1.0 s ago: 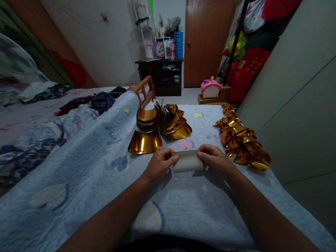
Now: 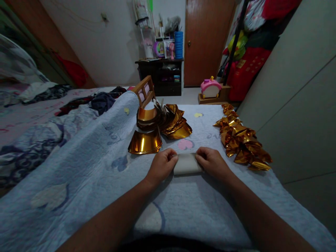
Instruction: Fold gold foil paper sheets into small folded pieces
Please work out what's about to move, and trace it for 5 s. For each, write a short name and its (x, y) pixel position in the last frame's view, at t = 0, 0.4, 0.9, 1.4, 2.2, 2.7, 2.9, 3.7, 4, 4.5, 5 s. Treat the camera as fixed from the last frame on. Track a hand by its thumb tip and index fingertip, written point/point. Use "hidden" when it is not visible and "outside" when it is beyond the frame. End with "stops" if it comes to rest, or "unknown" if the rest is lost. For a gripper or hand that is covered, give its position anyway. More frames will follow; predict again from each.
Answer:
gold foil paper sheet with white back: (187, 164) (186, 164) (186, 164) (188, 163) (190, 164) (196, 164) (191, 159) (189, 155) (187, 155) (190, 165) (187, 165)
left hand: (178, 157)/(177, 159) (177, 159)/(177, 161) (179, 160)/(184, 162) (180, 161)/(183, 162) (174, 149)/(176, 146) (182, 156)/(176, 143) (181, 156)/(178, 148) (184, 171)/(185, 165) (180, 168)/(188, 166) (184, 167)/(185, 167) (181, 163)/(181, 155)
right hand: (197, 157)/(197, 161) (195, 156)/(194, 159) (196, 157)/(194, 155) (195, 155)/(199, 156) (205, 155)/(204, 156) (211, 150)/(210, 156) (203, 152)/(203, 148) (196, 159)/(195, 150) (201, 168)/(194, 163) (198, 164)/(199, 169) (195, 164)/(194, 159)

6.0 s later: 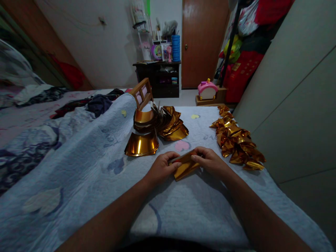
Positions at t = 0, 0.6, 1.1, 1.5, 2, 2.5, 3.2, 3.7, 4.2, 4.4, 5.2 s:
left hand: (182, 164)/(183, 161) (182, 162)/(181, 165) (181, 162)/(180, 165) (181, 162)/(180, 165) (180, 160)/(180, 164) (179, 161)/(178, 161) (178, 160)/(177, 159) (174, 162)/(176, 160) (179, 164)/(181, 169) (179, 163)/(182, 169) (181, 175)/(181, 165)
right hand: (192, 158)/(192, 160) (191, 155)/(194, 160) (191, 155)/(192, 160) (192, 154)/(193, 159) (192, 153)/(194, 159) (192, 153)/(194, 158) (192, 154)/(191, 159) (190, 157)/(190, 159) (192, 156)/(191, 153) (190, 156)/(189, 158) (183, 170)/(185, 163)

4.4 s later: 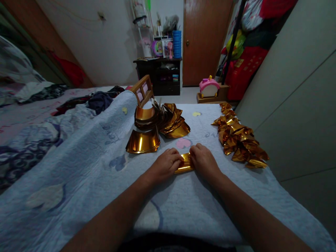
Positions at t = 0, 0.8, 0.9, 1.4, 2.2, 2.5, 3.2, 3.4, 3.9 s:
gold foil paper sheet with white back: (185, 163) (183, 164) (183, 164) (186, 164) (186, 164) (185, 164) (184, 158) (184, 157) (182, 150)
left hand: (181, 161)/(183, 166) (182, 173)/(182, 163) (182, 174)/(182, 162) (183, 176)/(183, 163) (183, 181)/(184, 164) (181, 177)/(183, 167) (180, 163)/(183, 165) (177, 159)/(179, 163) (173, 153)/(176, 154)
right hand: (192, 154)/(190, 156) (184, 167)/(187, 161) (183, 168)/(187, 161) (189, 170)/(193, 157) (205, 162)/(201, 155) (191, 174)/(189, 169) (185, 163)/(184, 164) (191, 156)/(189, 159) (198, 153)/(196, 141)

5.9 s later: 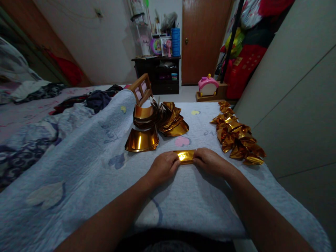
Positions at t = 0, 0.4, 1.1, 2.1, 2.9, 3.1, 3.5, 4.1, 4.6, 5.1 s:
left hand: (180, 161)/(179, 165) (178, 161)/(176, 164) (176, 161)/(175, 163) (183, 166)/(187, 165) (183, 168)/(187, 166) (183, 167)/(187, 166) (183, 164)/(188, 163) (183, 163)/(187, 163) (179, 161)/(180, 163) (176, 160)/(176, 159)
right hand: (194, 159)/(194, 164) (194, 158)/(195, 162) (196, 158)/(197, 162) (196, 158)/(197, 161) (196, 156)/(197, 158) (197, 157)/(197, 159) (197, 157)/(197, 159) (195, 156)/(194, 157) (186, 157)/(185, 159) (180, 158)/(184, 157)

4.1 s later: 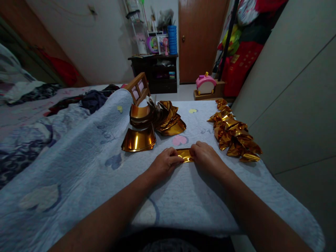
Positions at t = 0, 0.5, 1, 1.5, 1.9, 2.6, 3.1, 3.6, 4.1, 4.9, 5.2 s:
gold foil paper sheet with white back: (184, 155) (180, 156) (178, 155) (179, 155) (183, 156) (181, 156) (181, 156) (182, 157) (179, 148) (182, 170) (180, 160)
left hand: (181, 162)/(185, 162) (176, 160)/(177, 161) (174, 159)/(173, 158) (173, 160)/(173, 158) (172, 160)/(173, 158) (173, 160)/(176, 153) (175, 161)/(176, 144) (175, 162)/(180, 156) (180, 160)/(180, 154) (184, 165)/(185, 159) (180, 157)/(181, 150)
right hand: (193, 154)/(191, 156) (184, 156)/(183, 158) (178, 157)/(181, 156) (183, 158)/(182, 146) (193, 158)/(191, 140) (188, 158)/(187, 148) (190, 158)/(188, 152) (191, 157)/(189, 156) (189, 150)/(186, 149) (182, 160)/(186, 160) (187, 152)/(185, 144)

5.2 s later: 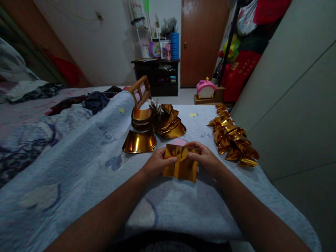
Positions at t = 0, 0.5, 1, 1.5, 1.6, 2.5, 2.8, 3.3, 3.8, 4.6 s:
gold foil paper sheet with white back: (180, 163) (176, 152) (180, 151) (182, 158) (182, 158) (182, 167) (182, 165) (181, 157) (180, 161) (179, 162)
left hand: (180, 160)/(181, 153) (176, 152)/(174, 145) (171, 152)/(170, 144) (171, 155)/(174, 158) (172, 156)/(175, 159) (170, 167)/(176, 169) (171, 167)/(176, 169) (168, 161)/(174, 161) (167, 164)/(172, 165) (171, 164)/(169, 167)
right hand: (186, 155)/(185, 147) (181, 162)/(179, 159) (192, 150)/(187, 152) (191, 160)/(184, 154) (192, 161)/(184, 155) (190, 160)/(186, 162) (187, 163)/(186, 162) (185, 170)/(181, 154) (194, 168)/(187, 166) (188, 161)/(187, 163)

